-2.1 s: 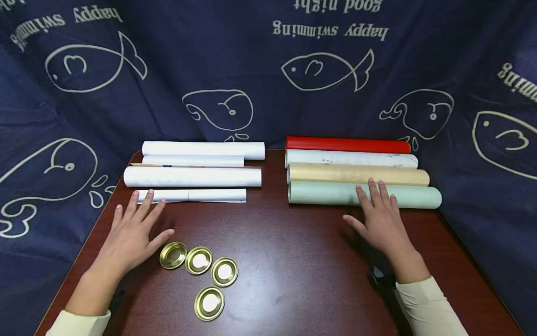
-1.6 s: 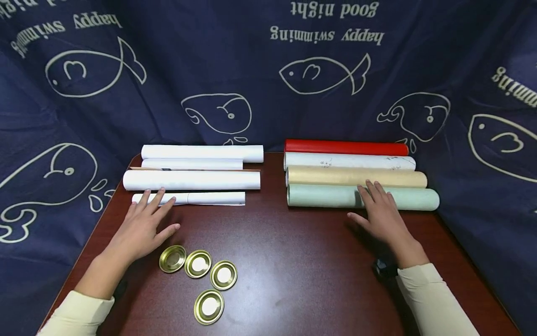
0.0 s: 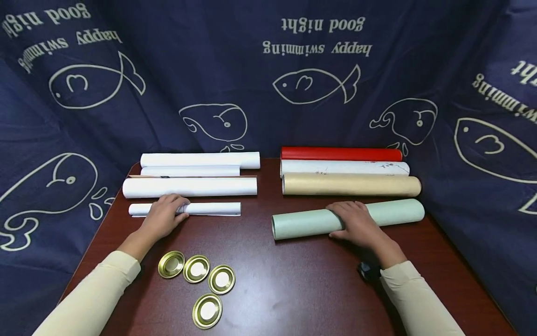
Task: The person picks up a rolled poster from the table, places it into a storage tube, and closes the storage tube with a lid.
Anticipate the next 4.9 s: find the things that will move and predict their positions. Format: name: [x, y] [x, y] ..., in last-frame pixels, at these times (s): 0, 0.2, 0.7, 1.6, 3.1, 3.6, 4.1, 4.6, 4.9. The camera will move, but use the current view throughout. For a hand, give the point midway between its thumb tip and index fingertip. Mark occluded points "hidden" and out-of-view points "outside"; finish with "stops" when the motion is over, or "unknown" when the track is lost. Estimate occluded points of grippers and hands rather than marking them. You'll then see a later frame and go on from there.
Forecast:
mint green storage tube: [349, 218] [349, 219] [346, 222] [340, 217] [324, 225] [338, 224] [331, 224] [328, 223] [325, 223]
thin white rolled poster: [185, 209] [185, 209] [177, 199] [188, 217] [228, 228] [243, 227] [239, 228] [234, 226] [238, 228]
left hand: [193, 209] [192, 210] [183, 200] [194, 218] [237, 230] [200, 232] [209, 232] [233, 229] [241, 231]
right hand: [334, 221] [333, 222] [331, 224] [325, 220] [310, 229] [320, 227] [315, 228] [310, 226] [309, 226]

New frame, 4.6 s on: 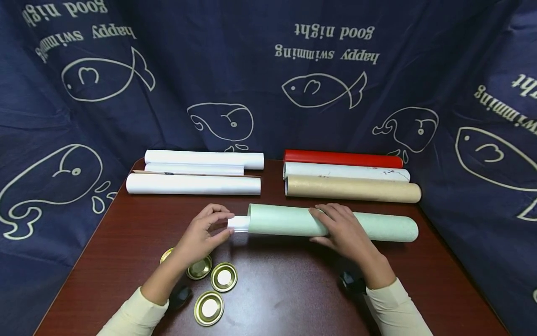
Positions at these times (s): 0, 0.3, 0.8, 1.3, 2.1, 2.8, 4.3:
mint green storage tube: [333, 224] [330, 223] [330, 225] [330, 226] [329, 227] [324, 230] [355, 216]
gold metal lid: [223, 278] [223, 278] [223, 278] [223, 278] [227, 270] [237, 228] [281, 214]
left hand: [239, 226] [248, 229] [244, 238] [238, 274] [237, 272] [243, 225] [234, 229]
right hand: [315, 226] [314, 227] [315, 227] [316, 227] [315, 229] [309, 233] [336, 217]

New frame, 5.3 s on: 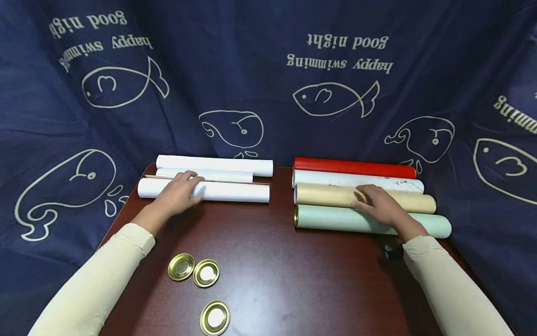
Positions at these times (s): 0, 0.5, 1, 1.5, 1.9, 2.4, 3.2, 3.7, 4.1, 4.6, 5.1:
tan storage tube: [365, 199] [366, 199] [365, 198] [363, 201] [360, 200] [363, 196] [381, 195] [382, 214] [377, 223] [374, 223] [369, 223]
long white rolled poster: [204, 190] [204, 191] [203, 191] [201, 197] [202, 201] [204, 198] [204, 197] [204, 202] [207, 210] [208, 212] [213, 214]
left hand: [208, 189] [205, 187] [203, 190] [203, 197] [202, 201] [204, 200] [202, 198] [197, 206] [201, 214] [203, 216] [213, 218]
right hand: [360, 197] [356, 197] [354, 198] [349, 200] [347, 200] [348, 196] [362, 195] [363, 213] [361, 221] [359, 224] [355, 225]

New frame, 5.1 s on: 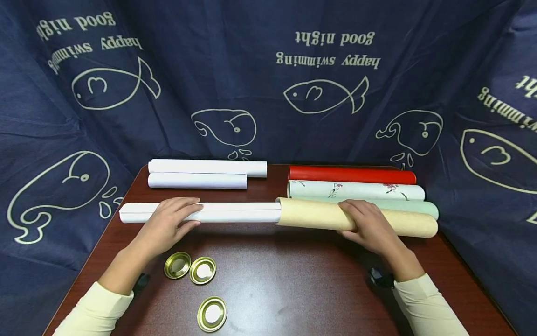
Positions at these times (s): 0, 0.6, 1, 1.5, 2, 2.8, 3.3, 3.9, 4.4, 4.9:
tan storage tube: [357, 218] [353, 219] [348, 222] [338, 223] [337, 226] [341, 226] [336, 227] [335, 227] [339, 228] [340, 228]
long white rolled poster: [203, 213] [218, 215] [238, 220] [254, 221] [250, 221] [243, 231] [250, 233] hidden hidden hidden
left hand: [206, 216] [225, 218] [246, 223] [261, 226] [210, 222] [227, 233] [254, 233] [259, 226] [240, 261] [225, 314]
right hand: [346, 220] [341, 222] [334, 225] [326, 226] [325, 228] [324, 230] [322, 231] [323, 230] [327, 230] [329, 230]

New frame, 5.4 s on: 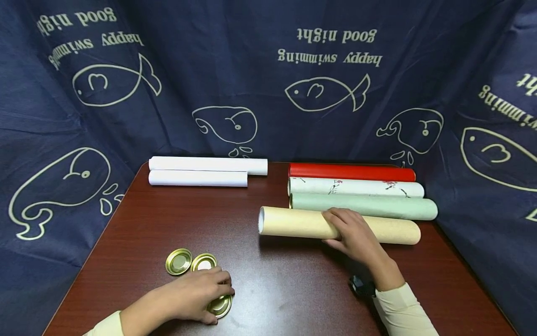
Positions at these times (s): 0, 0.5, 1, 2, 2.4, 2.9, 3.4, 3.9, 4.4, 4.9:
tan storage tube: [339, 227] [336, 229] [333, 231] [356, 225] [371, 222] [366, 215] [364, 208] stops
white floral storage tube: [356, 187] [356, 187] [356, 187] [356, 187] [356, 187] [356, 187] [356, 187] [356, 187] [356, 187] [325, 170]
gold metal lid: [218, 303] [242, 253] [252, 232] [280, 225] [295, 220] [292, 214] [293, 208] stops
left hand: [230, 309] [252, 255] [258, 232] [235, 225] [216, 216] [215, 219] [214, 221] [208, 201] [201, 176] [200, 182]
right hand: [329, 229] [325, 232] [322, 235] [343, 228] [355, 223] [353, 216] [352, 210] [348, 196] [344, 173] [327, 171]

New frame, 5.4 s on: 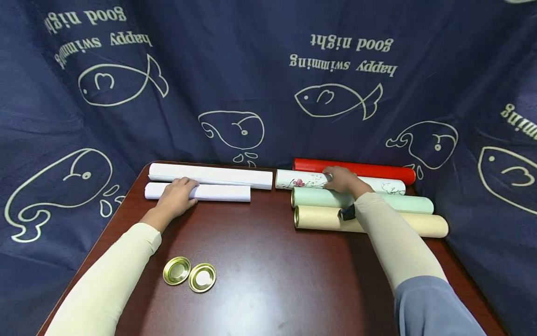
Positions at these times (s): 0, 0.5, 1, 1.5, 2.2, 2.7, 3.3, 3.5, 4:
white floral storage tube: [341, 183] [344, 183] [343, 186] [346, 172] [376, 176] [402, 220] [382, 237] [387, 239] [391, 257]
short white rolled poster: [198, 192] [198, 195] [200, 198] [197, 198] [201, 203] [203, 212] [212, 224] [215, 224] [242, 234]
left hand: [201, 191] [201, 195] [202, 198] [200, 199] [204, 204] [203, 214] [212, 226] [219, 227] [248, 237]
right hand: [328, 179] [324, 181] [321, 182] [327, 172] [339, 175] [355, 203] [344, 228] [344, 231] [337, 237]

